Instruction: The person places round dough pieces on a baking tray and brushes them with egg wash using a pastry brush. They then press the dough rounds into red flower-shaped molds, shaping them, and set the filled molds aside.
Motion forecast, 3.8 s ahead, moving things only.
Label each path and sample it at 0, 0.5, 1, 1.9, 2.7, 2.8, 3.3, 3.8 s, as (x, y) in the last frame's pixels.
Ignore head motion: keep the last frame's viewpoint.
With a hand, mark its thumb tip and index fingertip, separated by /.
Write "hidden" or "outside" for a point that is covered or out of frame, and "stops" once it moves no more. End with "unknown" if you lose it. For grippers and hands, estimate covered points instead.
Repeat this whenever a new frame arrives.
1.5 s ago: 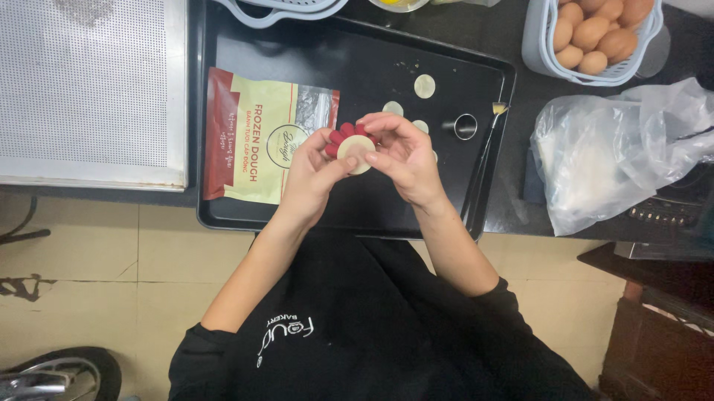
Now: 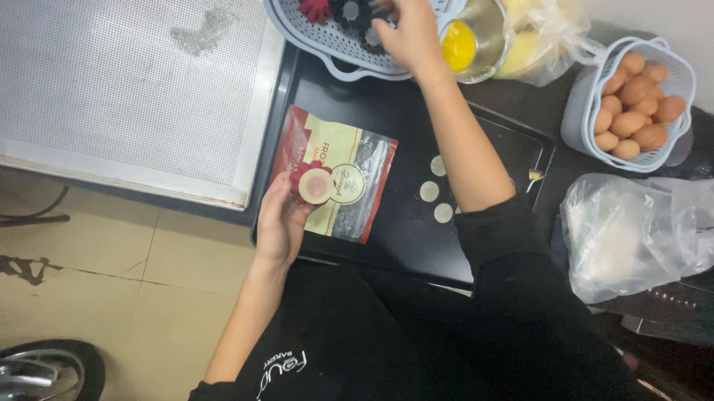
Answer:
red flower-shaped mold: (309, 179) (281, 194) (305, 181) (360, 174) (372, 181) (371, 182) (383, 189) (411, 246)
round dough piece: (317, 186) (290, 197) (312, 185) (365, 184) (377, 183) (375, 183) hidden hidden
red flower-shaped mold: (316, 9) hidden hidden (468, 168) (395, 197) (394, 196) (390, 197) (411, 256)
left hand: (286, 182)/(305, 173) (262, 197)/(278, 190) (282, 183)/(300, 174) (365, 188)/(360, 172) (350, 181)/(369, 175) (350, 182)/(369, 176) (395, 221)/(385, 194) (405, 280)/(400, 247)

